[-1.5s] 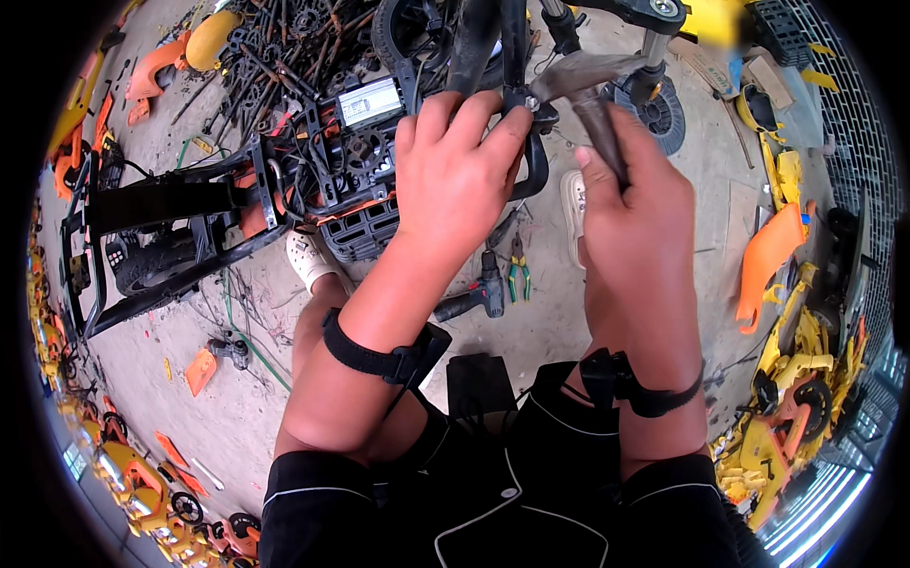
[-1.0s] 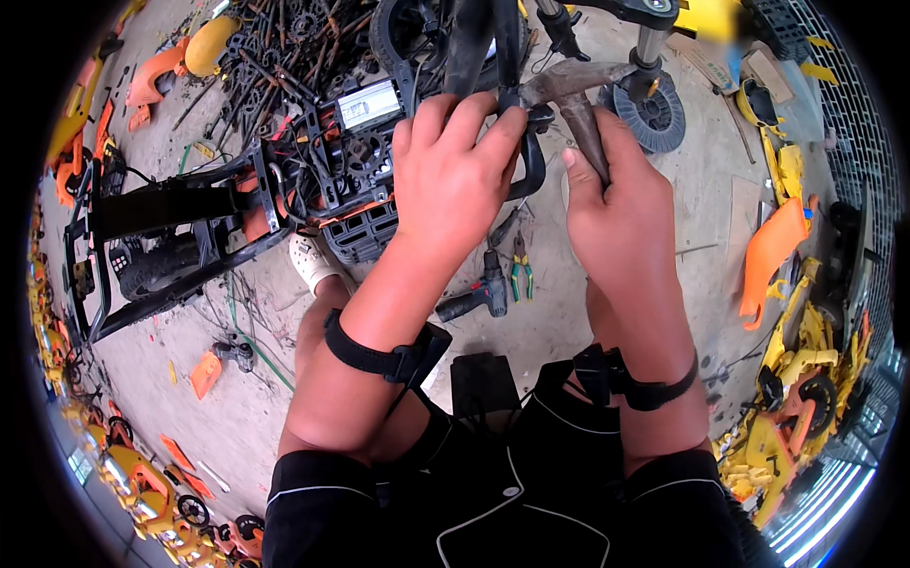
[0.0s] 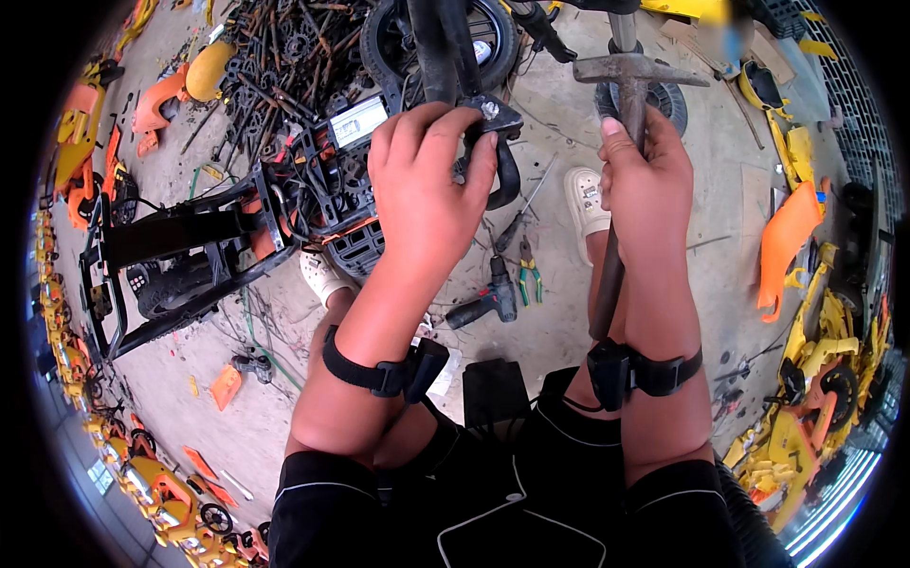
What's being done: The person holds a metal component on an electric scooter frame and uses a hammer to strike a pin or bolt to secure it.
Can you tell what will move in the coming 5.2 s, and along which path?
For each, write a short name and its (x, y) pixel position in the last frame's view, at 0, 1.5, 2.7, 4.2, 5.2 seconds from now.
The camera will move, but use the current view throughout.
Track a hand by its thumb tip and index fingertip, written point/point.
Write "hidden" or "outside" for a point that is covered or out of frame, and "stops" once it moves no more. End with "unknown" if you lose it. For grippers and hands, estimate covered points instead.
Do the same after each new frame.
hammer with steel head and brown handle: (633, 111) (554, 122) (550, 130) (568, 121) (548, 121)
small silver metal pin: (491, 109) (498, 137) (495, 154) (497, 146) hidden
left hand: (484, 140)/(474, 116) (485, 149)/(483, 129) (471, 162)/(465, 148) (488, 162)/(479, 144) (473, 132)/(468, 128)
right hand: (605, 120)/(617, 111) (514, 143)/(526, 118) (500, 160)/(524, 119) (511, 142)/(542, 106) (531, 148)/(554, 125)

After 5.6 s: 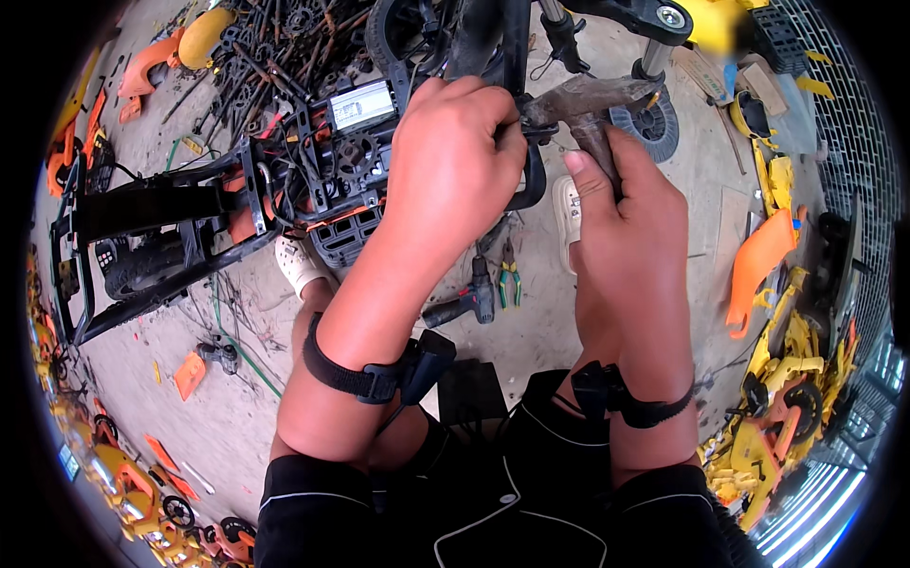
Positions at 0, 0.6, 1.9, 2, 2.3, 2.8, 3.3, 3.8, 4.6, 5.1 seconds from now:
hammer with steel head and brown handle: (590, 135) (609, 135) (598, 167) (598, 167) (591, 174) (574, 176) (581, 180) (580, 172) (599, 150) (614, 145)
small silver metal pin: hidden (525, 118) (536, 176) (536, 176) (530, 176) (516, 172) (516, 166) (515, 168) (514, 152) (548, 141)
left hand: (508, 128)/(502, 130) (510, 130)/(504, 126) (527, 192)/(515, 177) (526, 191)/(514, 176) (515, 193)/(509, 178) (510, 190)/(496, 183) (506, 187)/(496, 164) (503, 181)/(505, 161) (502, 168)/(502, 146) (531, 153)/(530, 133)
right hand: (576, 156)/(589, 147) (587, 153)/(597, 144) (548, 185)/(561, 144) (547, 185)/(559, 147) (546, 184)/(555, 149) (526, 179)/(545, 154) (525, 184)/(554, 149) (532, 177)/(542, 148) (558, 153)/(572, 134) (561, 152)/(589, 124)

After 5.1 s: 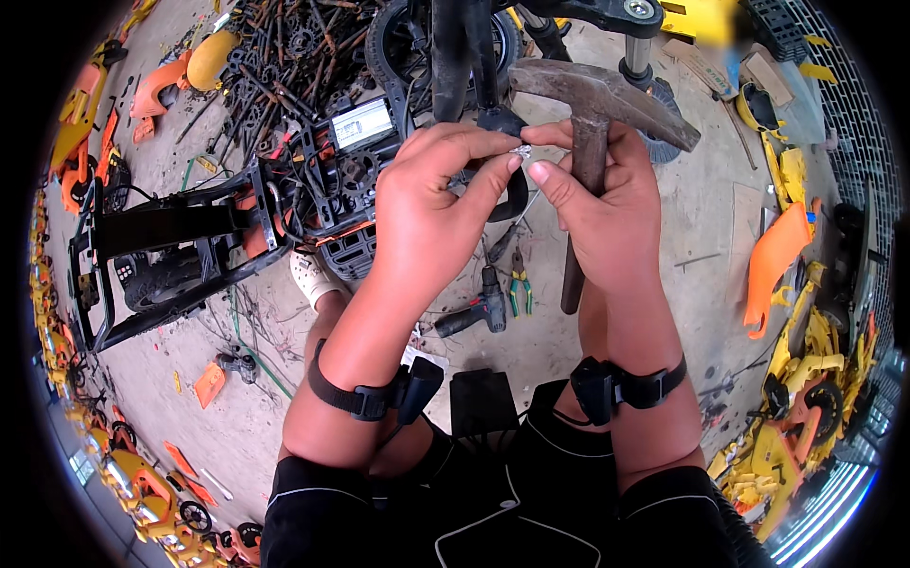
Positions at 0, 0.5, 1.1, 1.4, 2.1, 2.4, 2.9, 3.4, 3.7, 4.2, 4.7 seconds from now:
hammer with steel head and brown handle: (589, 148) (585, 156) (571, 151) (586, 149) (581, 168) (577, 164) (577, 151) (603, 139) (591, 152) (580, 159) (563, 127)
small silver metal pin: (522, 151) (517, 160) (499, 171) (511, 163) (507, 173) (506, 179) (512, 158) (500, 126) (500, 130) (492, 133) hidden
left hand: (506, 163)/(503, 145) (502, 173)/(499, 157) (469, 190)/(495, 171) (498, 177)/(500, 164) (498, 187)/(491, 169) (496, 192)/(490, 178) (498, 171)/(492, 154) (492, 144)/(482, 131) (494, 145)/(483, 132) (426, 155)/(416, 135) (375, 191)/(375, 173)
right hand: (534, 161)/(562, 129) (527, 164)/(548, 132) (519, 167)/(541, 144) (528, 161)/(558, 134) (519, 175)/(546, 147) (522, 173)/(543, 153) (530, 156)/(557, 132) (569, 136)/(583, 120) (560, 153)/(575, 130) (556, 160)/(577, 142) (532, 139)/(579, 145)

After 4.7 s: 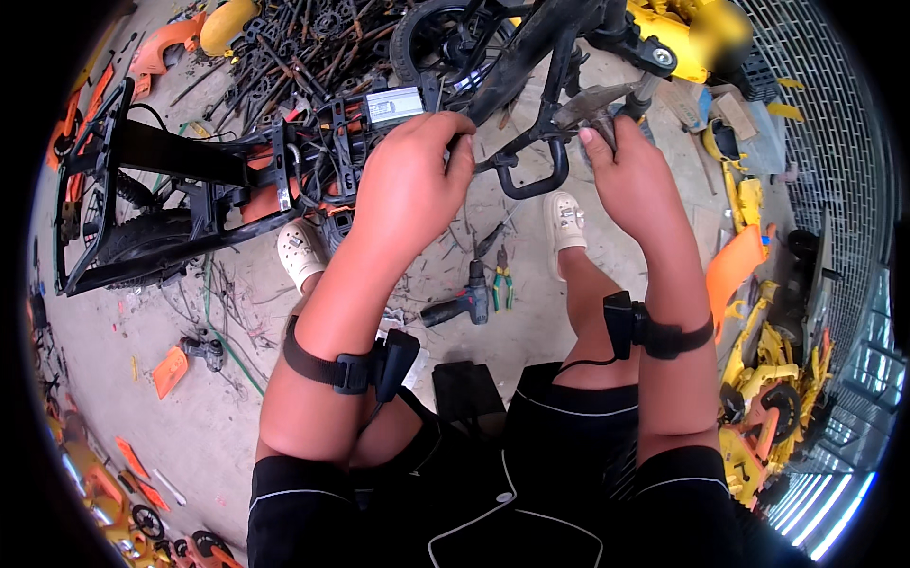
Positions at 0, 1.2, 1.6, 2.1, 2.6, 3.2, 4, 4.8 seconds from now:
hammer with steel head and brown handle: (603, 128) (603, 126) (661, 90) (622, 98) (604, 115) (597, 118) (641, 97) (659, 99)
left hand: (465, 143)/(463, 130) (383, 154)/(363, 171) (385, 155)/(371, 170) (388, 157)/(371, 170) (388, 165)/(374, 176) (396, 166)/(371, 178) (402, 168)/(378, 180) (409, 177)/(393, 185)
right hand: (583, 131)/(609, 143) (585, 132)/(614, 142) (621, 95)/(645, 106) (602, 104)/(628, 115) (588, 120)/(616, 126) (582, 126)/(611, 131) (614, 101)/(638, 109) (619, 108)/(643, 121)

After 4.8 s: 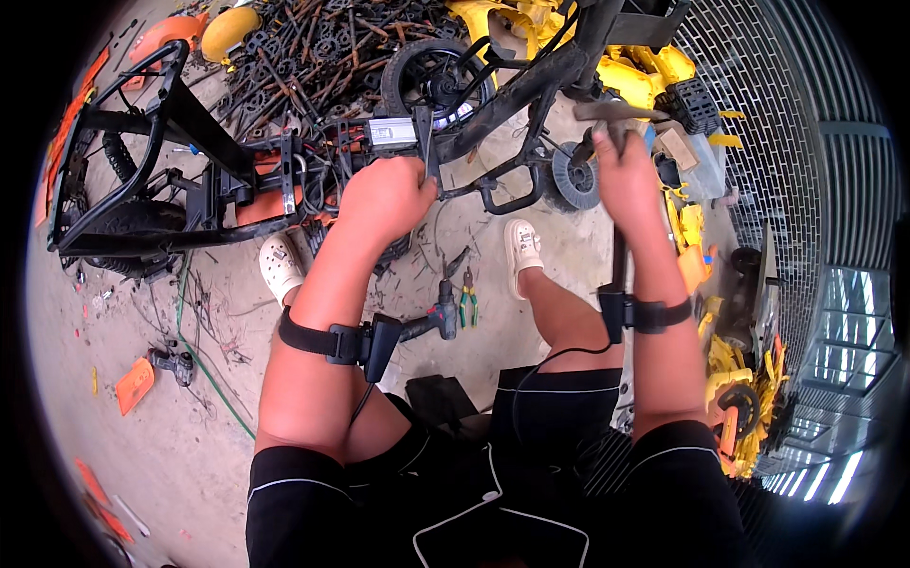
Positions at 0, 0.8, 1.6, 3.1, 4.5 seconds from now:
hammer with steel head and brown handle: (617, 135) (577, 155) (574, 151) (588, 150) (604, 137)
left hand: (430, 185)/(412, 191) (451, 194)/(429, 197) (447, 190)/(428, 192) (438, 186)/(415, 189) (432, 191)/(409, 194)
right hand: (588, 142)/(604, 151) (566, 163)/(583, 171) (563, 163)/(583, 162) (573, 154)/(589, 148) (586, 149)/(598, 146)

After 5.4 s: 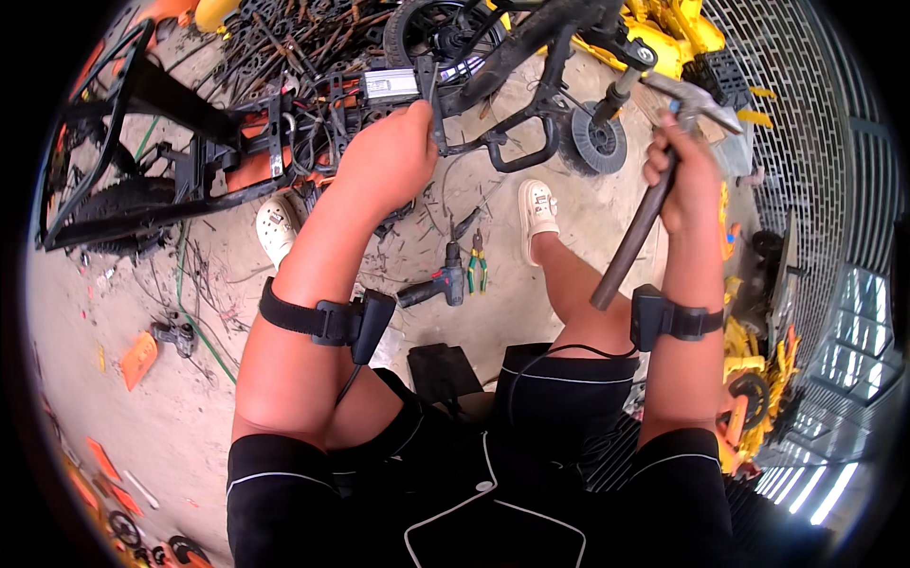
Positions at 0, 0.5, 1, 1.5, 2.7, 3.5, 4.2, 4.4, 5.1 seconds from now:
hammer with steel head and brown handle: (668, 159) (602, 196) (612, 190) (624, 157) (592, 145) (642, 191) (612, 149) (601, 140) (608, 163)
left hand: (428, 139)/(425, 124) (547, 139)/(560, 98) (546, 138)/(559, 103) (518, 178)/(521, 162) (311, 428)/(296, 400) outside/(587, 557) (165, 53)/(137, 49) (177, 70)/(130, 58) (128, 125)/(110, 126)
right hand: (666, 121)/(660, 120) (590, 183)/(588, 199) (601, 181)/(597, 188) (605, 170)/(596, 176) (584, 182)/(578, 156) (641, 186)/(625, 192) (620, 195)/(607, 199) (613, 188)/(606, 191) (614, 189)/(611, 200)

